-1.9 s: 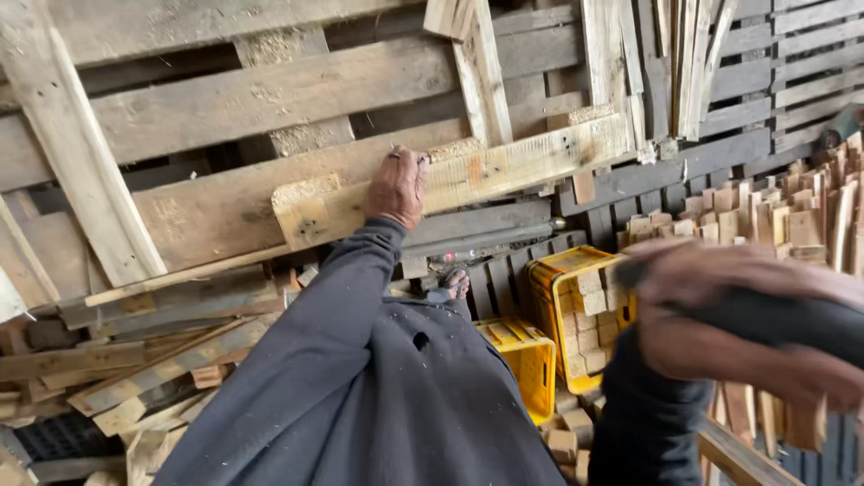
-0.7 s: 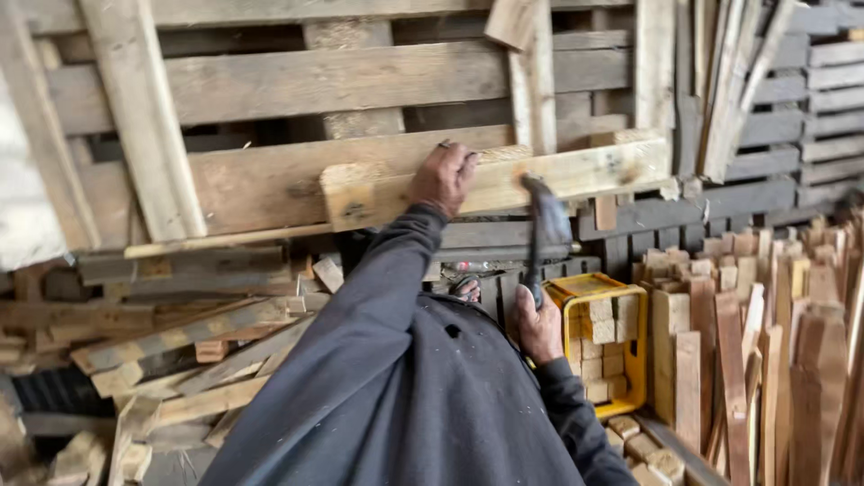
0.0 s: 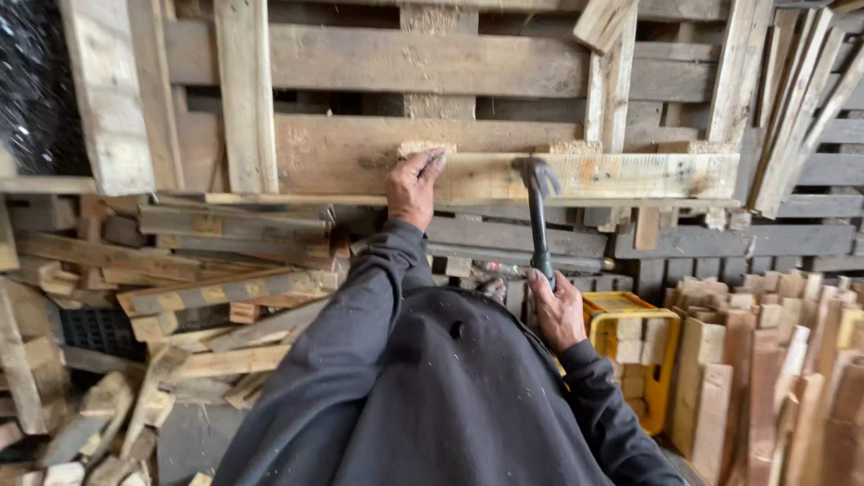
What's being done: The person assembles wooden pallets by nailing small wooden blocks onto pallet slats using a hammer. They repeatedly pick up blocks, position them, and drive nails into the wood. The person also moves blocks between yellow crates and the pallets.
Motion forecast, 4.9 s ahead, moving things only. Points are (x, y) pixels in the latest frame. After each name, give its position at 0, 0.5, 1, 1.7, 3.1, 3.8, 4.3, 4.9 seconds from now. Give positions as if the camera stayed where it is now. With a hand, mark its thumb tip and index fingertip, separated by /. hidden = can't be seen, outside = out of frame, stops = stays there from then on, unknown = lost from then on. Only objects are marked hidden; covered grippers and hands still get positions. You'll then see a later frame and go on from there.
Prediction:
claw hammer with black grip: (539, 229) (507, 216) (473, 181) (522, 111) (471, 64) stops
pale plank with blocks nailed on: (570, 177) (567, 161) (544, 159) (557, 166) (555, 171) (558, 167) stops
left hand: (442, 161)/(441, 150) (439, 140)/(438, 131) (407, 136)/(395, 109) (409, 146)/(388, 122) (382, 191)/(376, 137) (374, 167)/(379, 131) (369, 163)/(376, 123) (370, 178)/(372, 128)
right hand: (530, 274)/(530, 289) (505, 264)/(507, 273) (459, 233)/(460, 236) (519, 172)/(524, 173) (422, 200)/(412, 131) (426, 195)/(420, 124) (421, 191)/(408, 120) (419, 192)/(409, 117)

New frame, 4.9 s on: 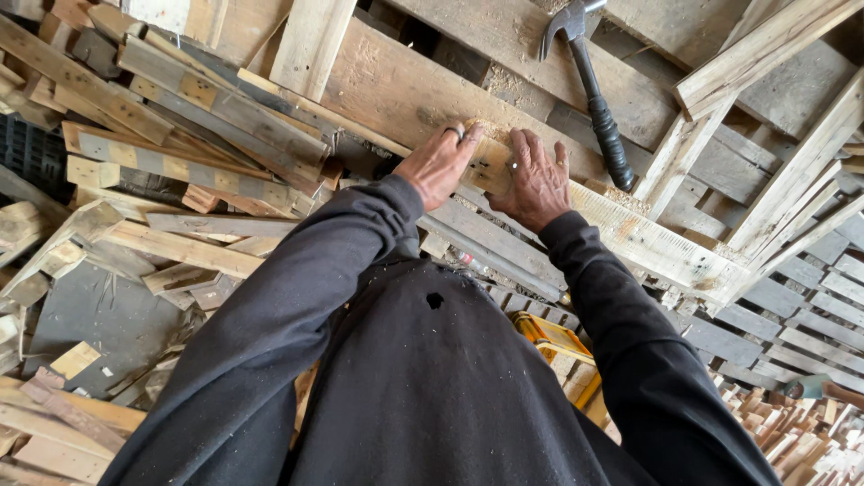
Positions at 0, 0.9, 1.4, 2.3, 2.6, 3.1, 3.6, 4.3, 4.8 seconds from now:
claw hammer with black grip: (594, 97) (625, 77) (565, 261) (557, 258) outside outside outside (553, 248) (553, 269)
pale plank with blocks nailed on: (605, 219) (600, 220) (600, 220) (608, 223) (608, 222) (608, 220) (611, 222) (617, 238) (617, 238)
left hand: (448, 165)/(475, 119) (466, 139)/(457, 141) (481, 169)/(472, 155) (474, 104)/(480, 103) (466, 109)/(473, 110) (473, 105)/(470, 101) (459, 105)/(455, 94) (478, 156)/(482, 160) (510, 188)/(510, 180)
right hand: (487, 202)/(516, 126) (637, 140)/(653, 130) (544, 305)/(546, 305) (542, 301)/(540, 307) outside/(695, 417) (747, 401)/(706, 334) (792, 415)/(748, 335) (533, 281)/(533, 283) (541, 302)/(540, 304)

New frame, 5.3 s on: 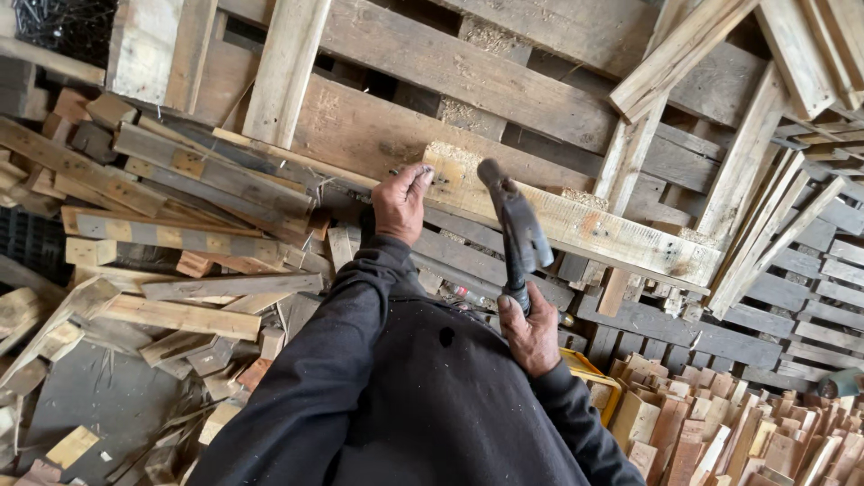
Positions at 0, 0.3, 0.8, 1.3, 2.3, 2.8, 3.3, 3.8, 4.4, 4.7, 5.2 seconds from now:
claw hammer with black grip: (514, 250) (505, 250) (492, 224) (493, 209) (495, 203) (495, 218) (485, 118) (526, 30) hidden hidden hidden
pale plank with blocks nailed on: (570, 224) (570, 224) (570, 224) (560, 217) (558, 208) (569, 212) (565, 212) (568, 221) (528, 217) (528, 362) outside
left hand: (427, 172)/(426, 163) (422, 168)/(420, 158) (427, 165)/(427, 153) (421, 204)/(417, 125) (423, 198)/(417, 124) (433, 197)/(429, 125) (428, 181)/(433, 108) (503, 159)/(507, 140) (512, 232)/(500, 225) (508, 324)/(504, 315) outside
right hand: (500, 294)/(504, 301) (499, 287)/(501, 298) (485, 263)/(487, 269) (492, 242)/(512, 254) (488, 223)/(509, 234) (493, 246)/(507, 248) (494, 110)/(497, 129) (571, 49)/(588, 37) (473, 270)/(454, 266) (512, 345)/(507, 324) outside

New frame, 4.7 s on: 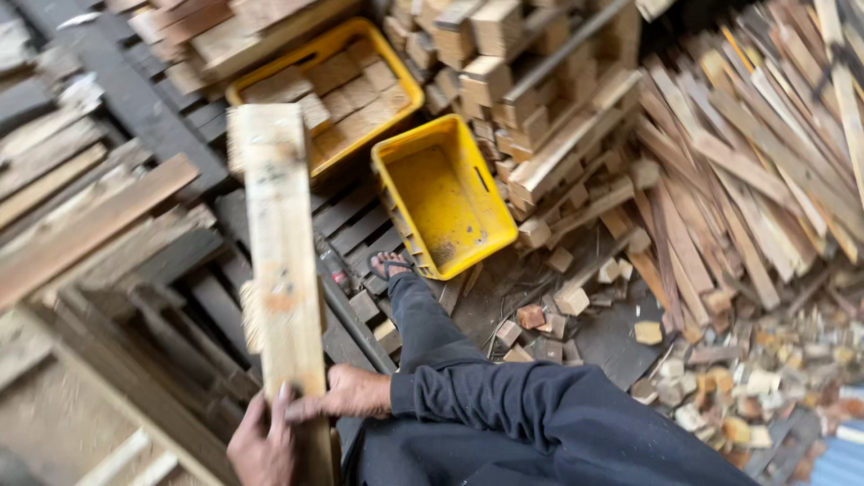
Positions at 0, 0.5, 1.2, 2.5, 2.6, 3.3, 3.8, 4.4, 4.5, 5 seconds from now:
pale plank with blocks nailed on: (286, 290) (561, 154) hidden hidden hidden hidden hidden hidden hidden hidden
chipboard block: hidden hidden hidden outside outside outside (44, 468) (28, 333) (26, 337) outside
chipboard block: outside outside outside outside outside outside outside (118, 468) (118, 469) outside
left hand: (282, 393)/(280, 383) (474, 262)/(466, 238) (379, 226)/(385, 242) outside outside outside outside (215, 408)/(137, 471) (213, 409)/(125, 479) (242, 468)/outside
right hand: (294, 409)/(284, 401) (530, 181)/(529, 180) (369, 276)/(369, 282) outside outside outside (103, 456)/outside (35, 292)/outside (42, 300)/outside (130, 430)/(41, 485)

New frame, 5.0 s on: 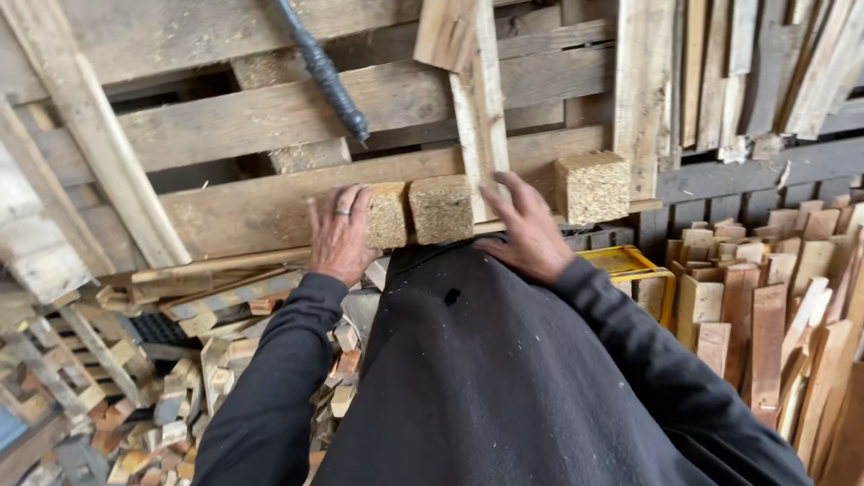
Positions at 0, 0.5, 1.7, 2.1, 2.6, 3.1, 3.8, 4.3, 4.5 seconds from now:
chipboard block: (378, 216) (305, 224) (287, 225) stops
brownish plank with dark streak: (448, 30) (448, 30) (448, 30) outside outside (504, 174) (445, 232) (450, 219) (449, 220)
left hand: (379, 255)/(367, 189) (305, 257)/(284, 196) (285, 191)/(266, 147) (478, 36)/outside (418, 50)/(441, 10) (294, 255)/(331, 246) (294, 252)/(241, 213) (541, 242)/(559, 177) (532, 240)/(545, 179)
right hand: (475, 250)/(479, 182) (448, 242)/(412, 182) (447, 237)/(427, 174) (430, 232)/(410, 178) (513, 176)/(510, 151) (757, 95)/(770, 89) (603, 220)/(612, 210) (521, 224)/(602, 212) (519, 226)/(598, 215)

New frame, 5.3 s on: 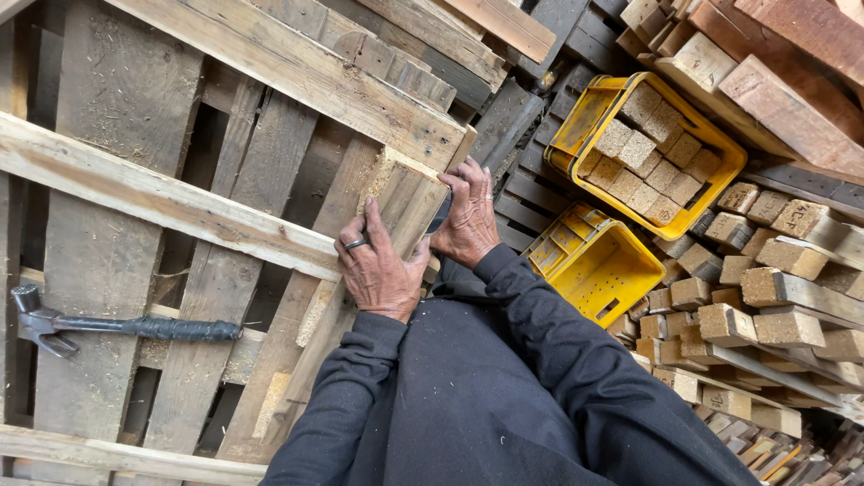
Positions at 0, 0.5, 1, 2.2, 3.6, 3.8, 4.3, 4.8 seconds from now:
chipboard block: (383, 175) (382, 176) (376, 174) (307, 235) hidden hidden hidden hidden
brownish plank with dark streak: (348, 300) (346, 303) (337, 312) (228, 450) hidden hidden hidden hidden
left hand: (423, 241)/(367, 198) (423, 239)/(368, 202) (431, 226)/(373, 191) (264, 398)/(237, 391) outside outside outside outside
right hand: (410, 240)/(442, 175) (410, 238)/(442, 173) (420, 218)/(440, 157) (332, 372)/(347, 369) outside outside outside outside

